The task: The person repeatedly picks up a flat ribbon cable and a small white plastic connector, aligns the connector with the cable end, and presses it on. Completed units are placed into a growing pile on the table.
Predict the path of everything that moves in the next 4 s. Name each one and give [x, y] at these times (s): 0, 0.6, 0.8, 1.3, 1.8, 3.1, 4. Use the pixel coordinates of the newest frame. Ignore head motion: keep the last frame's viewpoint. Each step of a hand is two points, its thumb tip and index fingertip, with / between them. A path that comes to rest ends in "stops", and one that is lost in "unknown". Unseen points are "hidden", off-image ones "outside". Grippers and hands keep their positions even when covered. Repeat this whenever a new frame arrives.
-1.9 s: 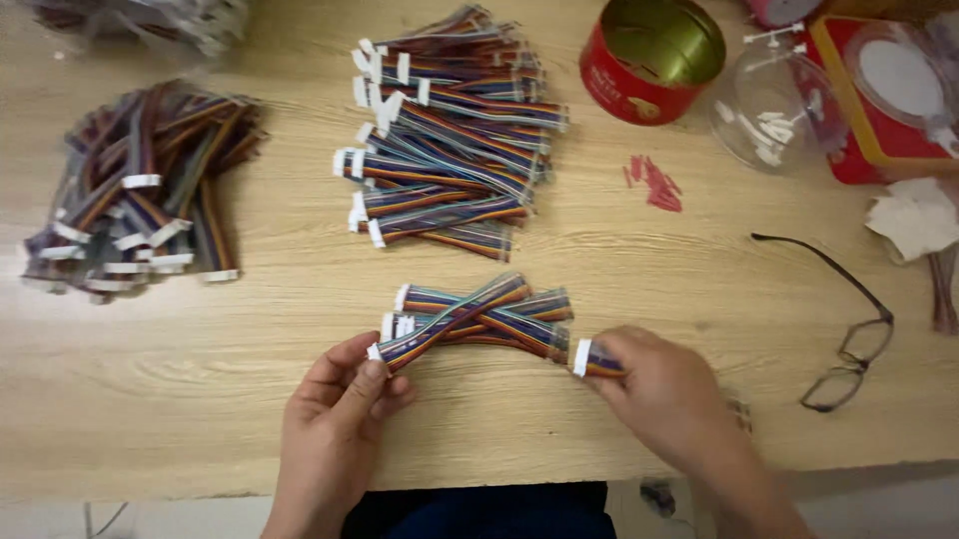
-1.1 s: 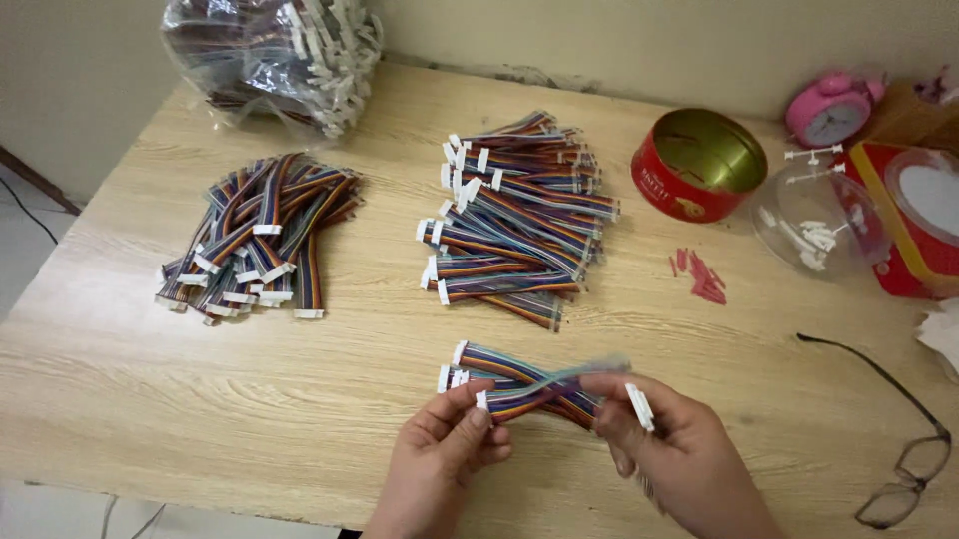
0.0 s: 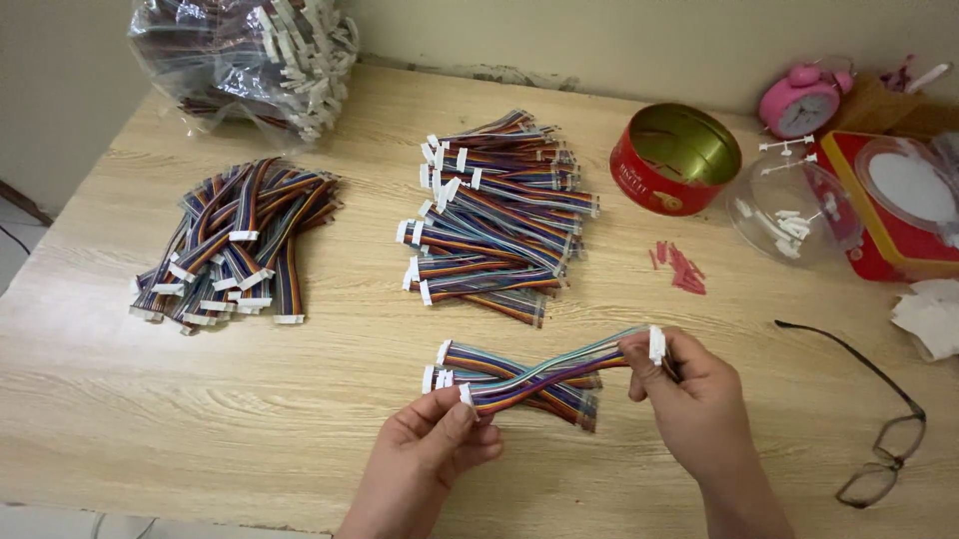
rainbow ribbon cable with white connector: [554, 373] [544, 354] [557, 350] [565, 346] [559, 351] [562, 244] [569, 253]
rainbow ribbon cable with white connector: [665, 374] [667, 399] [667, 389] [653, 431] [588, 414] [545, 279] [546, 279]
left hand: [461, 406]/[476, 399] [445, 347]/[447, 349] [462, 366]/[469, 367] [463, 368]/[477, 371] [458, 372]/[470, 376] [465, 267]/[479, 269] [481, 261]/[494, 271]
right hand: [630, 353]/[622, 348] [645, 368]/[637, 369] [649, 333]/[635, 333] [635, 386]/[614, 383] [531, 402]/[528, 369] [494, 281]/[482, 264] [503, 295]/[488, 250]

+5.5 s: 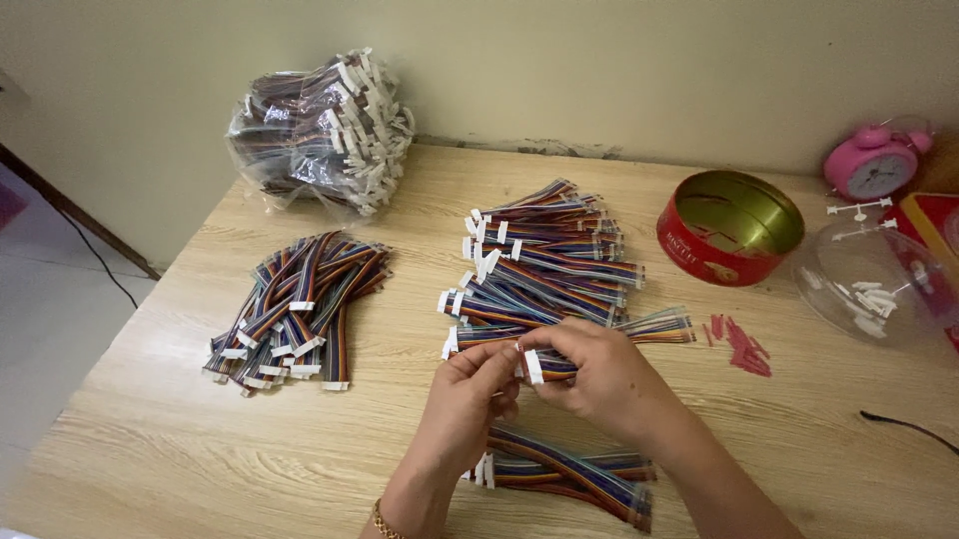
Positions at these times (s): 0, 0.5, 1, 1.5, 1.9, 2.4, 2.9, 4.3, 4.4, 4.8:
right hand: [530, 389]/[522, 343] [528, 382]/[517, 345] [528, 385]/[515, 346] [538, 384]/[518, 342] [531, 383]/[512, 339] [532, 382]/[520, 346] [530, 385]/[519, 343] [535, 383]/[520, 342] [549, 379]/[522, 341] [535, 380]/[520, 341]

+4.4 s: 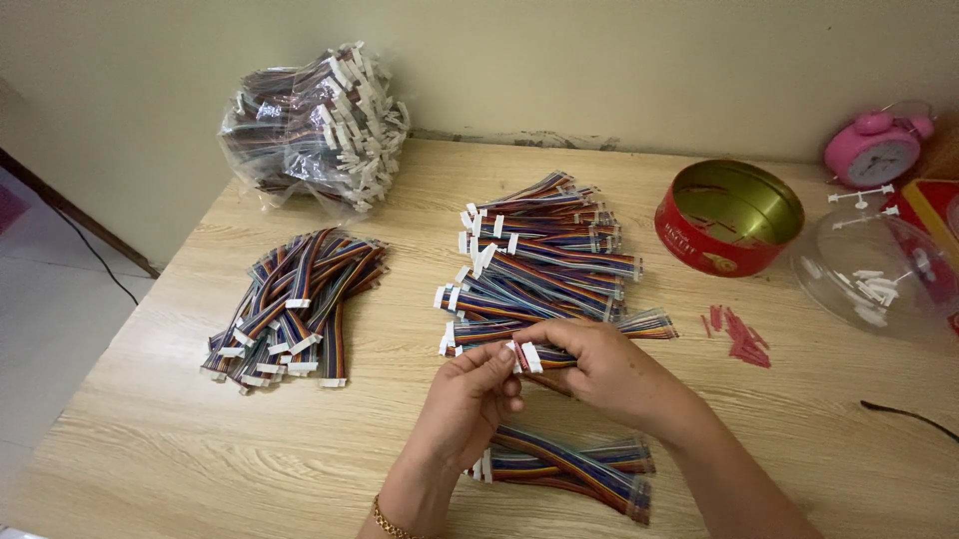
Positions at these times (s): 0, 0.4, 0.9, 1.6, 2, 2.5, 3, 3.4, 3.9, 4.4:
rainbow ribbon cable with white connector: [599, 335] [601, 331] [595, 330] [601, 326] [590, 321] [591, 321] [597, 330] [579, 321] [575, 330] [580, 411]
rainbow ribbon cable with white connector: [568, 361] [571, 361] [565, 365] [577, 374] [572, 370] [562, 364] [567, 358] [575, 342] [616, 366] [649, 361]
left hand: [504, 349]/[517, 352] [509, 349]/[522, 353] [513, 347]/[525, 350] [517, 357]/[523, 352] [510, 350]/[505, 344] [509, 346]/[513, 337] [508, 345]/[520, 339] [491, 341]/[502, 347] [511, 363]/[524, 359] [505, 403]/[519, 396]
right hand: [546, 373]/[519, 335] [533, 374]/[517, 335] [525, 381]/[507, 341] [526, 383]/[512, 346] [528, 377]/[508, 341] [531, 383]/[508, 333] [527, 378]/[507, 328] [536, 368]/[537, 312] [531, 375]/[554, 370] [564, 367]/[579, 387]

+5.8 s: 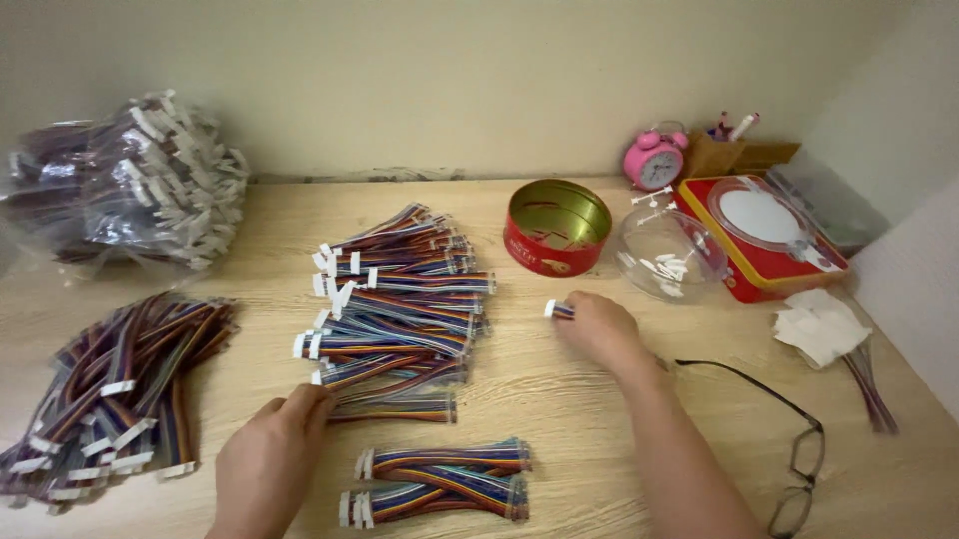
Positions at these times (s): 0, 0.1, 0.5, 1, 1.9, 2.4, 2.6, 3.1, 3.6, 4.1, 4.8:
rainbow ribbon cable with white connector: [599, 329] [596, 314] [513, 353] [444, 404] [463, 393] [447, 407] [446, 412] [447, 413] [453, 406] [451, 415] [443, 425]
rainbow ribbon cable with white connector: [390, 380] [397, 383] [410, 389] [394, 367] [449, 362] [450, 365] [442, 371] [445, 376] [450, 371] [453, 377] [443, 385]
left hand: [327, 404]/[317, 399] [328, 402]/[319, 398] [344, 400]/[334, 370] [343, 396]/[339, 386] [362, 407]/[368, 393] [374, 414]/[371, 394] [369, 416]/[368, 398] [374, 425]/[363, 393] [373, 421]/[350, 376] [371, 428]/[345, 389] [364, 421]/[341, 404]
right hand: [559, 325]/[571, 322] [558, 311]/[568, 306] [466, 337]/[454, 320] [392, 410]/[376, 380] [437, 413]/[378, 373] [407, 429]/[366, 398] [400, 444]/[366, 401] [401, 446]/[365, 405] [414, 435]/[373, 406] [416, 453]/[368, 415] [390, 447]/[357, 420]

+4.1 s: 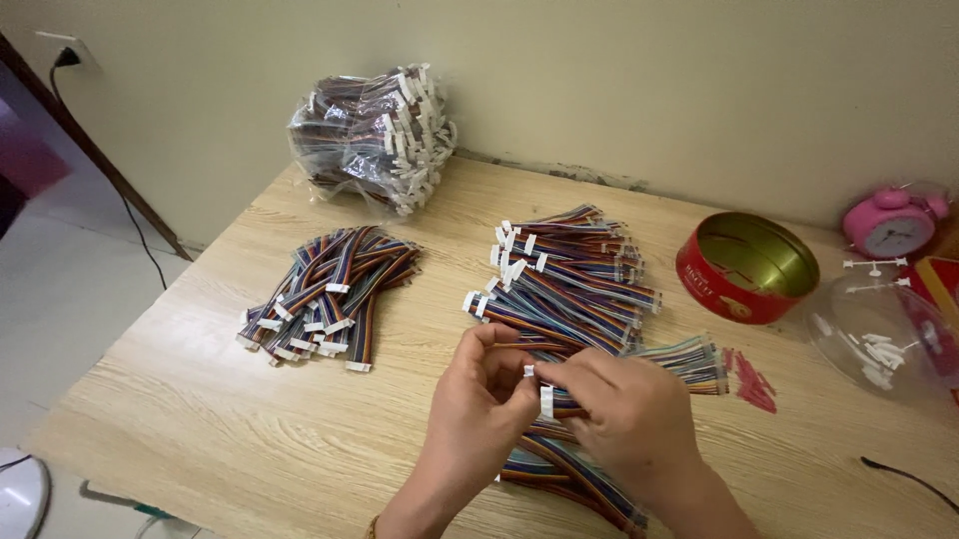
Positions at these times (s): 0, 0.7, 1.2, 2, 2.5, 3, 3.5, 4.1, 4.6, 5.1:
rainbow ribbon cable with white connector: [614, 394] [601, 401] [604, 402] [612, 396] [640, 400] [629, 403] [688, 374] [678, 372] [708, 455] [689, 475]
rainbow ribbon cable with white connector: [626, 361] [610, 366] [613, 371] [604, 386] [623, 393] [618, 397] [562, 393] [562, 387] [573, 431] [566, 434]
left hand: [534, 380]/[519, 340] [523, 374]/[510, 351] [526, 374]/[510, 354] [520, 375]/[536, 373] [520, 377]/[532, 372] [525, 391]/[533, 381] [493, 395]/[488, 377] [515, 397]/[509, 383] [530, 428]/[527, 398] [522, 443]/[522, 427]
right hand: [568, 416]/[543, 366] [544, 402]/[527, 367] [542, 412]/[530, 365] [560, 416]/[532, 359] [555, 391]/[585, 399] [549, 396]/[568, 405] [630, 384]/[625, 363] [621, 383]/[610, 366] [627, 457]/[625, 430] [580, 489]/[605, 403]

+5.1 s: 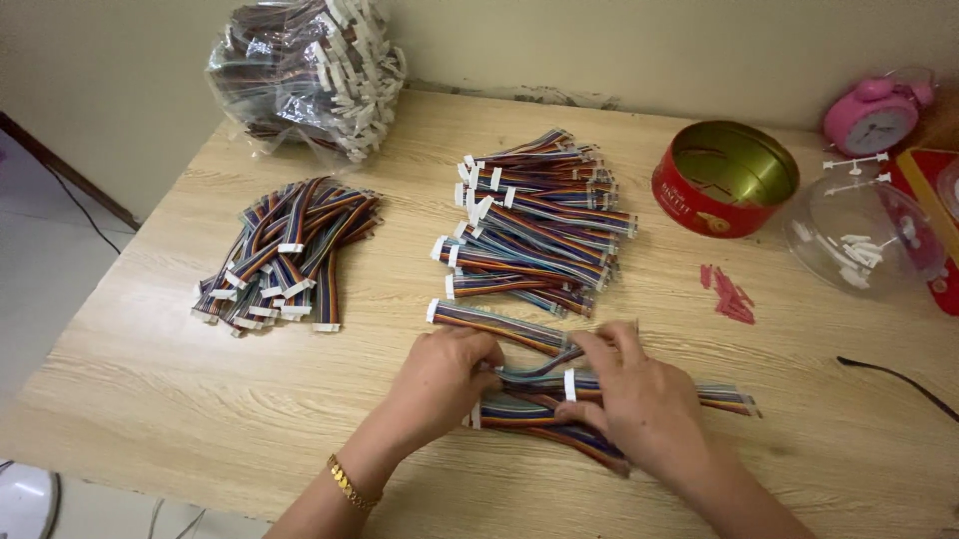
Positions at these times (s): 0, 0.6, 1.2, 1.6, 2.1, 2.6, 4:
rainbow ribbon cable with white connector: [659, 392] [669, 391] [664, 398] [664, 398] [660, 424] [647, 385] [662, 304]
rainbow ribbon cable with white connector: [499, 326] [499, 326] [499, 326] [503, 339] [506, 343] [495, 338] [554, 383]
rainbow ribbon cable with white connector: [515, 286] [515, 286] [515, 286] [515, 286] [515, 286] [515, 286] [547, 268]
left hand: [493, 382]/[492, 366] [512, 411]/[530, 381] [513, 398]/[499, 383] [523, 395]/[512, 374] [497, 413]/[480, 398] [448, 317]/[424, 294] [488, 276]/[491, 265]
right hand: [554, 418]/[576, 332] [601, 405]/[580, 382] [600, 414]/[578, 391] [602, 415]/[590, 379] [595, 441]/[573, 410] [573, 381]/[572, 367] [622, 257]/[616, 255]

